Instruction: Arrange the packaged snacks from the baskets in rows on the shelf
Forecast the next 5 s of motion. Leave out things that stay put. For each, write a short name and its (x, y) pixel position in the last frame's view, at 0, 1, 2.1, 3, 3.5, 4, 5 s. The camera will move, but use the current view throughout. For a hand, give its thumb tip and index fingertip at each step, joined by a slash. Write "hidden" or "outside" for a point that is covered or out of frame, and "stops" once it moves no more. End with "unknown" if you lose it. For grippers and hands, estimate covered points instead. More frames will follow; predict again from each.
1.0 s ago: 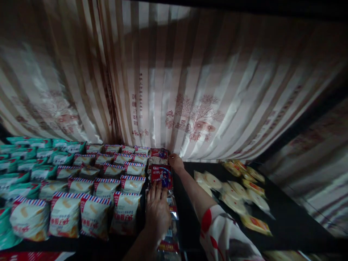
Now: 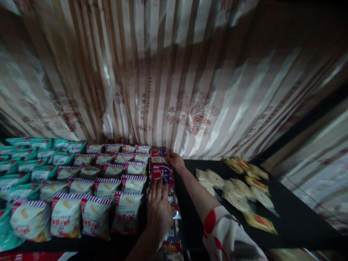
left hand: (164, 200)/(167, 185) (160, 210)/(168, 197) outside unknown
right hand: (166, 158)/(167, 156) (193, 184)/(190, 179) outside outside outside outside outside/(210, 249)

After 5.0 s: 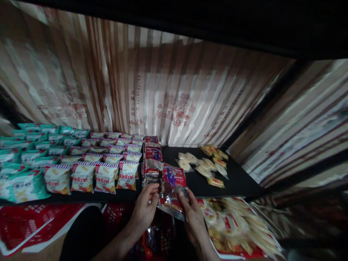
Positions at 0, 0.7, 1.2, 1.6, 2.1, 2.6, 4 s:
red and silver snack pouch: (173, 191) (179, 183) (158, 149) (153, 146) (152, 146) (152, 144) hidden
left hand: (155, 194)/(158, 186) (162, 166)/(158, 160) stops
right hand: (180, 192)/(180, 185) (187, 185)/(184, 181) (164, 147)/(163, 148) (157, 144)/(160, 140) (158, 147)/(158, 144) (148, 149)/(150, 142) unknown

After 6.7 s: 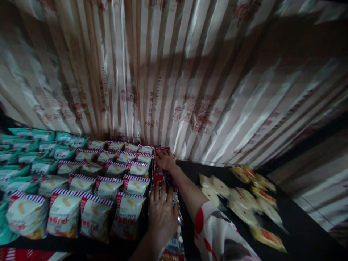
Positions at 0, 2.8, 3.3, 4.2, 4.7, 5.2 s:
red and silver snack pouch: hidden outside outside outside (190, 217) (169, 179)
right hand: (155, 156)/(157, 153) outside outside outside (206, 257)/(200, 235) (173, 189)/(174, 187)

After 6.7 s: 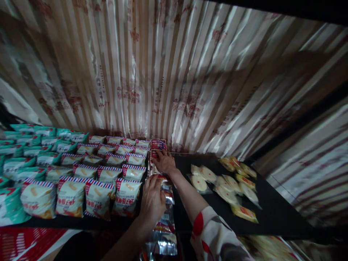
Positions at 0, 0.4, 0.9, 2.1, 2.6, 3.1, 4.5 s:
red and silver snack pouch: hidden hidden hidden hidden hidden outside (159, 221)
left hand: (160, 192)/(162, 179) (159, 191)/(163, 181) (169, 246)/(180, 236) unknown
right hand: (152, 159)/(157, 151) (154, 156)/(157, 150) (181, 178)/(181, 171) unknown

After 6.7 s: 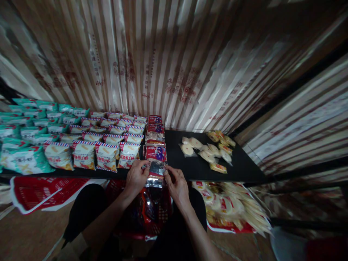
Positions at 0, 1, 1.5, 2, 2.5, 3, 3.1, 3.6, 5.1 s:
red and silver snack pouch: hidden (132, 202) (132, 203) (130, 199) (121, 206) (133, 210) (138, 205) (161, 193) (157, 160)
right hand: (167, 172)/(165, 167) (131, 217)/(125, 213) unknown

